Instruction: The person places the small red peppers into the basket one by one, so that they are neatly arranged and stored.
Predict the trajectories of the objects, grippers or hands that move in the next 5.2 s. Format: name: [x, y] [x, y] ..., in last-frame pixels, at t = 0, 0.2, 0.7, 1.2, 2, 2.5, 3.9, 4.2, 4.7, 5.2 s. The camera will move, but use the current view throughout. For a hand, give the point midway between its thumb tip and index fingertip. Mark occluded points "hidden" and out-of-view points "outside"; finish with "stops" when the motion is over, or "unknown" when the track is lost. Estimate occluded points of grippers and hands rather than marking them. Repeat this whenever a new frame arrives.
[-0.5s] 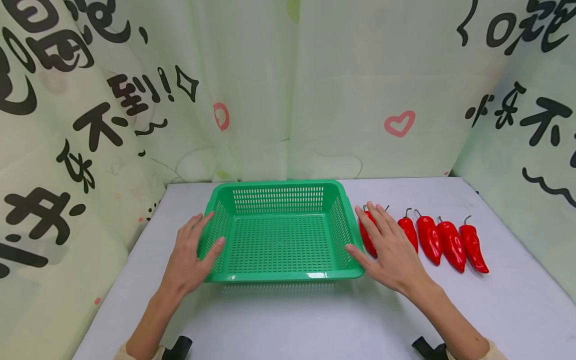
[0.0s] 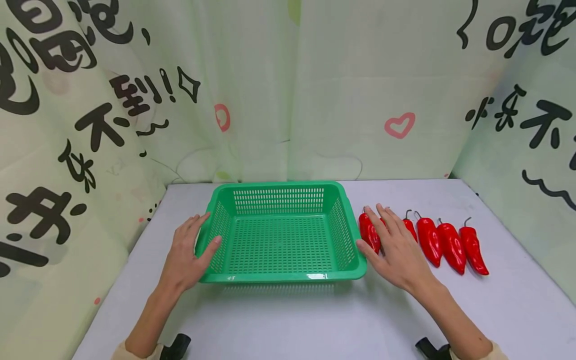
small red pepper: [368, 233] [368, 233] [368, 233] [368, 233] [368, 234] [368, 234] [369, 221] [367, 218] [360, 209] [344, 204]
right hand: [368, 227] [371, 224] [376, 223] [373, 224] [369, 229] [371, 228] [375, 217] [371, 213] [365, 206] [350, 201]

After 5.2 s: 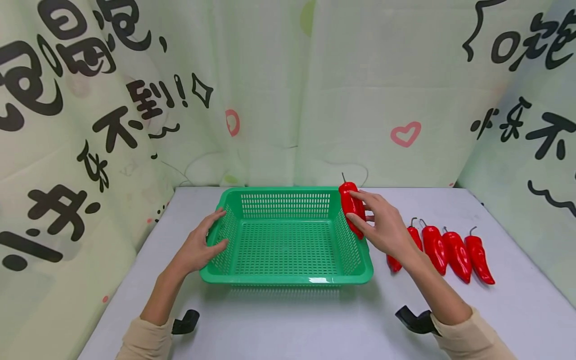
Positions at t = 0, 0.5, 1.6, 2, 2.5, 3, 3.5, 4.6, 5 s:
small red pepper: [352, 208] [341, 206] [315, 204] [305, 205] [292, 207] [285, 212] [276, 218] [257, 230] [256, 237]
right hand: [357, 206] [345, 203] [318, 200] [310, 200] [298, 203] [289, 206] [279, 211] [262, 222] [260, 230]

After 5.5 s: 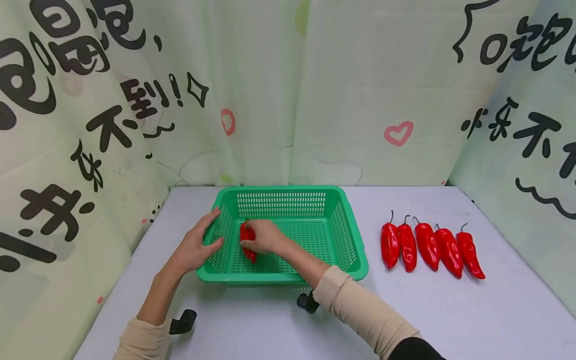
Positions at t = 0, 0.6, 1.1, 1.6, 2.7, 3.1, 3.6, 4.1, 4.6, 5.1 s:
right hand: [252, 235] [253, 237] [254, 230] [264, 224] [296, 223] [306, 226] [316, 225] [328, 222] [340, 220] [352, 217]

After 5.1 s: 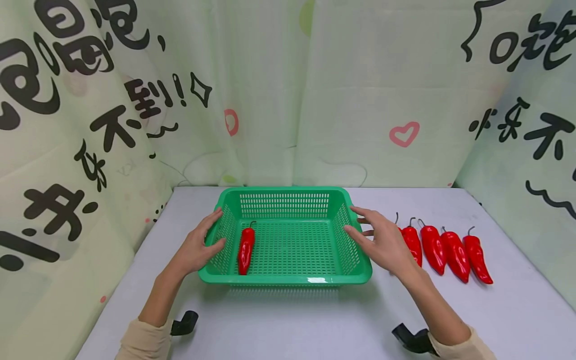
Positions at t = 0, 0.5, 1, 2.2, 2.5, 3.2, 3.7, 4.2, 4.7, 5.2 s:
small red pepper: [394, 248] [394, 248] [394, 248] [394, 248] [394, 248] [390, 247] [387, 245] [387, 245] [387, 243] [386, 234]
right hand: [356, 219] [366, 218] [379, 222] [394, 234] [395, 236] [393, 240] [391, 241] [391, 241] [393, 238] [392, 229]

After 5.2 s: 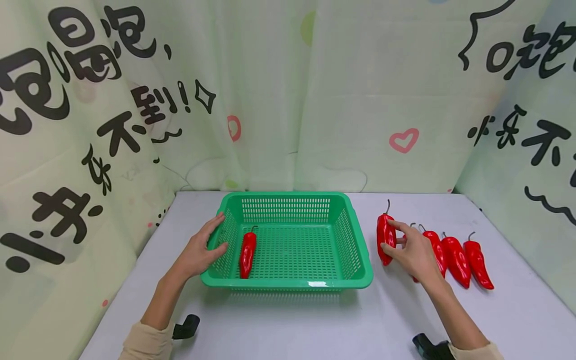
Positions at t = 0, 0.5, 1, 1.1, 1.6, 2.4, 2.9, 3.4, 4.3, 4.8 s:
small red pepper: [386, 238] [384, 226] [373, 221] [369, 221] [357, 218] [333, 217] [316, 215] [299, 215] [281, 221] [276, 226]
right hand: [392, 233] [390, 222] [380, 217] [377, 217] [364, 214] [340, 213] [323, 210] [306, 209] [287, 215] [281, 220]

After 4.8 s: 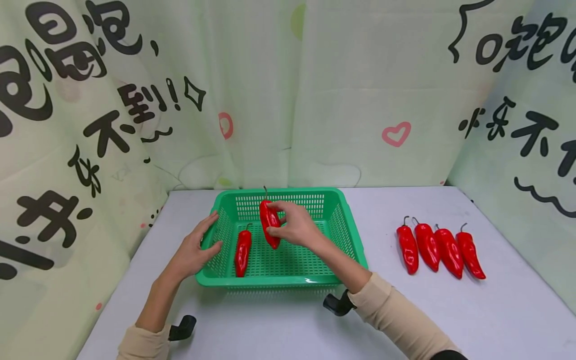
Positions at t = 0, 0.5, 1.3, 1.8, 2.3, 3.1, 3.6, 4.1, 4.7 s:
small red pepper: [270, 224] [266, 234] [266, 246] [260, 250] [268, 249] stops
right hand: [276, 218] [273, 228] [272, 239] [268, 242] [271, 235] [282, 226] [304, 224] [323, 223] [343, 224]

